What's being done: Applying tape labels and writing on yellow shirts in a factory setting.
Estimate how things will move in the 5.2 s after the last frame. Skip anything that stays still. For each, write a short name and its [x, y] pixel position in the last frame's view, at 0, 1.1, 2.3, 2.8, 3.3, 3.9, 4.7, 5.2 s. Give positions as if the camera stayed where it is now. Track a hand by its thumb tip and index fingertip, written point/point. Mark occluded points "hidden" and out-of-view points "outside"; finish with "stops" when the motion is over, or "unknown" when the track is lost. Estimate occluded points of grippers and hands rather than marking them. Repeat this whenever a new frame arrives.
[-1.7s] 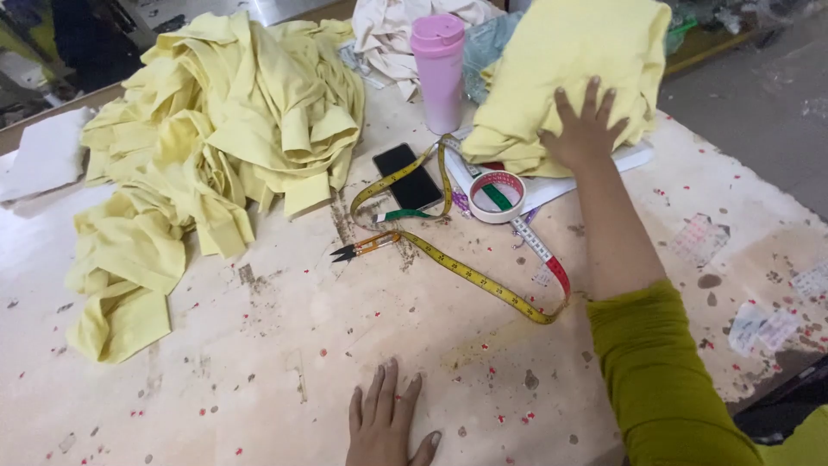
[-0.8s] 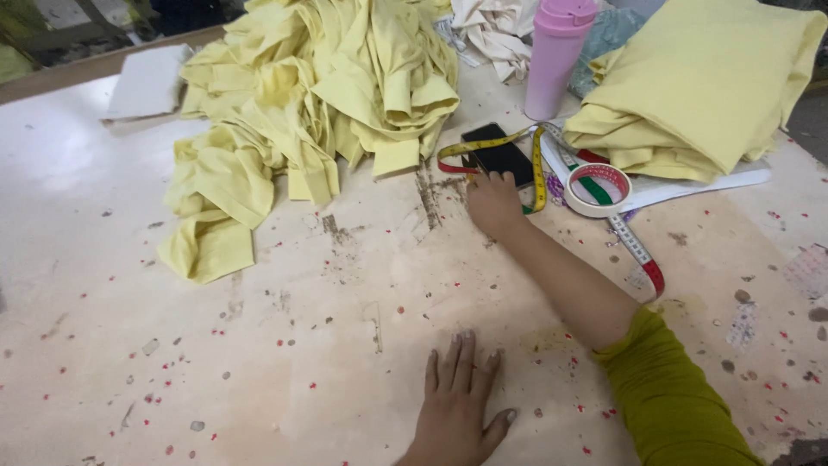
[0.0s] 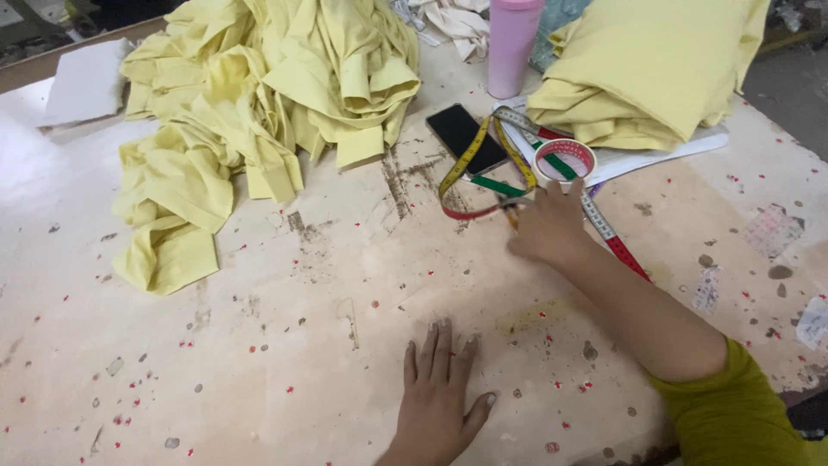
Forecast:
yellow collared shirt: [347, 58] [317, 50] [284, 100] [365, 395] [387, 440] [466, 458] [434, 458] outside
multicolored measuring tape: [524, 188] [601, 229] stops
orange thread snips: [510, 211] [536, 192] stops
left hand: [494, 393]/[474, 339] [472, 371]/[458, 341] [417, 345]/[377, 300] [441, 341]/[402, 310] outside/[210, 452] outside [355, 354]/[331, 328] outside
right hand: [512, 238]/[528, 224] [356, 100]/[346, 96] [341, 164]/[311, 160] outside [487, 182]/[513, 127] [541, 282]/[542, 264] [437, 316]/[437, 300] outside

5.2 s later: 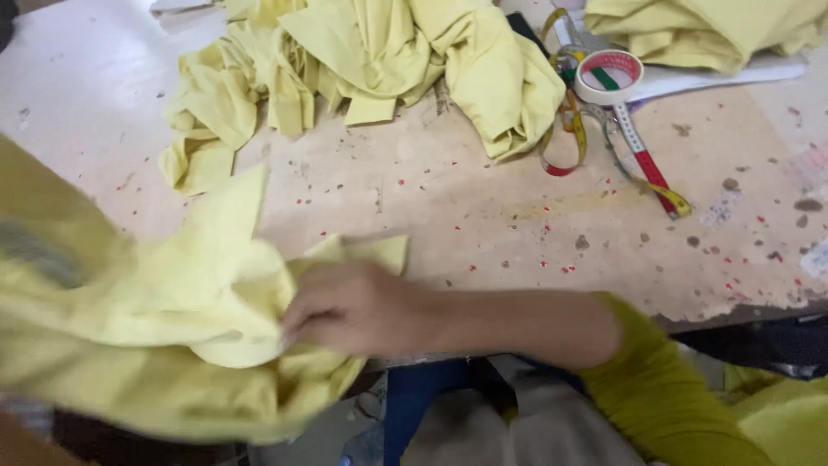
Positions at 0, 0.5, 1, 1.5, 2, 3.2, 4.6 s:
yellow collared shirt: [181, 317] [462, 275] [417, 312] [456, 302] [479, 300] [489, 296] [476, 300]
left hand: [214, 225]/[202, 241] [266, 230]/[273, 217] [214, 276]/[225, 282] [329, 369]/[330, 371] [286, 221]/[279, 227] [321, 228]/[323, 237] [287, 241]/[299, 252]
right hand: [286, 339]/[283, 342] [611, 115]/[605, 79] [578, 259]/[537, 237] [678, 310]/[647, 290] [613, 151]/[616, 139] [576, 184]/[573, 174] [589, 170]/[588, 164]

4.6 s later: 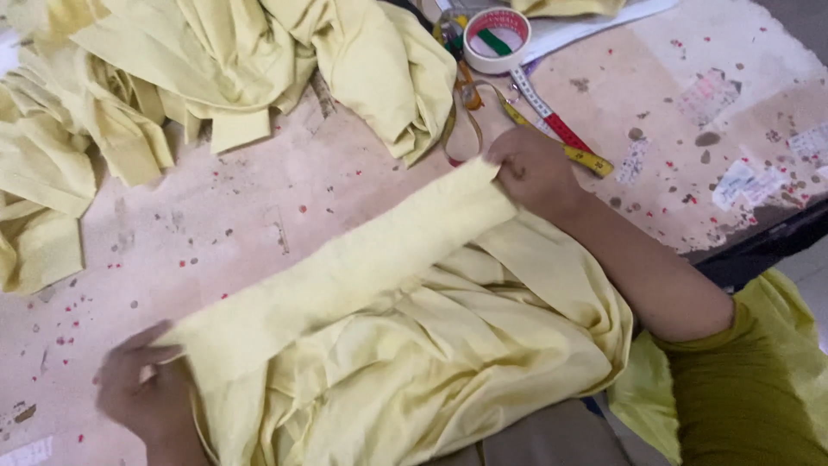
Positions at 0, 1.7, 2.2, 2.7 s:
yellow collared shirt: [414, 337] [403, 336] [405, 329] [450, 311]
left hand: [161, 338]/[181, 348] [223, 359]/[230, 386] [246, 361]/[259, 363] [223, 322]/[232, 346]

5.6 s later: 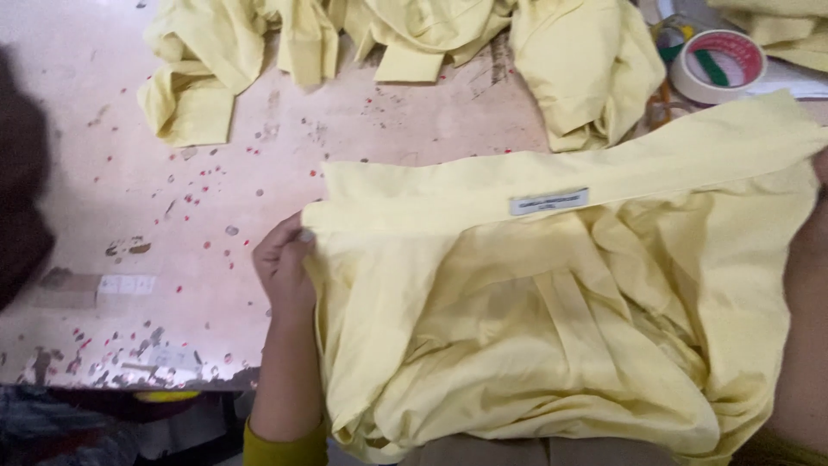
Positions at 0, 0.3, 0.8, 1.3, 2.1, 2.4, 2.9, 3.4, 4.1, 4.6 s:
yellow collared shirt: [550, 291] [546, 293] [545, 286] [542, 288] [550, 284] [548, 287] [550, 289] [554, 338] [398, 350] [212, 255]
left hand: [308, 239]/[312, 211] [295, 241]/[302, 217] [300, 231]/[300, 202] [298, 230]/[299, 201] [303, 229]/[307, 201] [301, 232]/[306, 208] [305, 235]/[311, 209] [285, 278]/[284, 264] [325, 202]/[340, 209] [62, 178]/[110, 210]
right hand: [801, 153]/[785, 167] [814, 148]/[810, 152] [806, 146]/[799, 147] [796, 146]/[787, 136] [797, 145]/[784, 131] [792, 144]/[793, 127] [795, 145]/[788, 131] [815, 237]/[812, 224] [379, 389]/[363, 361] [420, 317]/[421, 251]

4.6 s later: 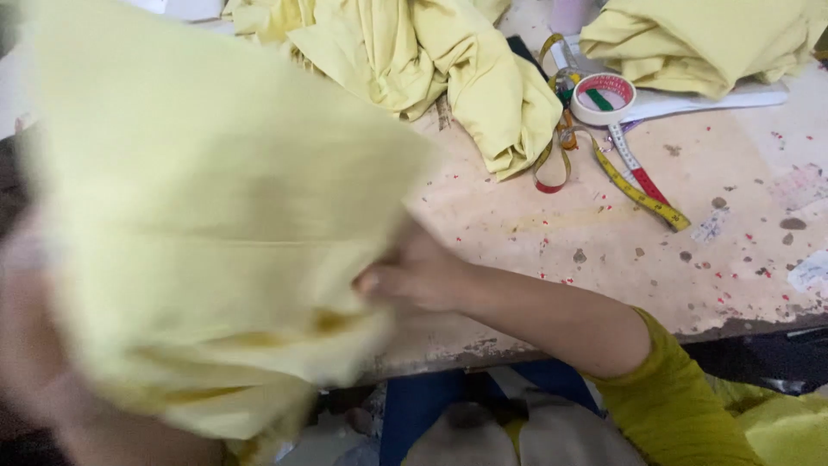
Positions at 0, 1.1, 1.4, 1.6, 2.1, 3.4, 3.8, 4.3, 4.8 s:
yellow collared shirt: [220, 233] [471, 364] [471, 353] [471, 348] [502, 317] [471, 293] [468, 302] stops
roll of masking tape: [603, 98] [603, 98] [603, 98] [603, 98] [603, 98] [599, 107] [453, 230] [467, 233] [475, 211]
left hand: [128, 197]/[152, 222] [436, 291]/[466, 276] [447, 311]/[447, 283] [455, 319]/[448, 276] [419, 291]/[424, 252] [411, 224]/[417, 198] [452, 243]/[460, 240] [458, 250]/[480, 261] [460, 235]/[477, 236]
right hand: [360, 268]/[362, 231] [450, 282]/[474, 282] [484, 236]/[481, 198] [490, 240]/[470, 232] [572, 243]/[591, 183] [609, 133]/[613, 119] [472, 227]/[479, 236] [484, 220]/[481, 242] [509, 178]/[488, 203]

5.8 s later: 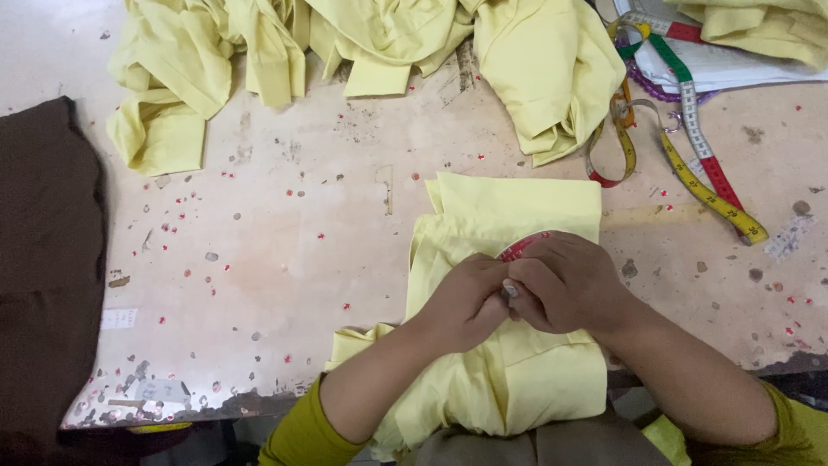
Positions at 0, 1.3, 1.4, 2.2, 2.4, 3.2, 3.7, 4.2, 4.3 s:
yellow collared shirt: [505, 349] [505, 349] [505, 349] [500, 310] [495, 316] [504, 320] [496, 328] stops
roll of masking tape: [530, 256] [482, 231] [491, 226] [665, 103] [695, 114] [708, 116] stops
small white piece of tape: hidden hidden [518, 255] hidden hidden [475, 227] [489, 243] [484, 245] [486, 251]
left hand: [509, 304]/[518, 309] [491, 266]/[479, 271] [495, 269]/[481, 276] [438, 238]/[432, 218] [440, 251]/[428, 235] [487, 250]/[484, 230] [486, 252]/[488, 244] [480, 257]/[480, 254] [483, 262]/[483, 258]
right hand: [512, 284]/[517, 278] [513, 252]/[529, 250] [525, 240]/[534, 244] [605, 158]/[659, 93] [669, 141]/[703, 72] [497, 234]/[486, 225] [487, 250]/[489, 198] [491, 254]/[493, 248] [488, 263]/[488, 243]

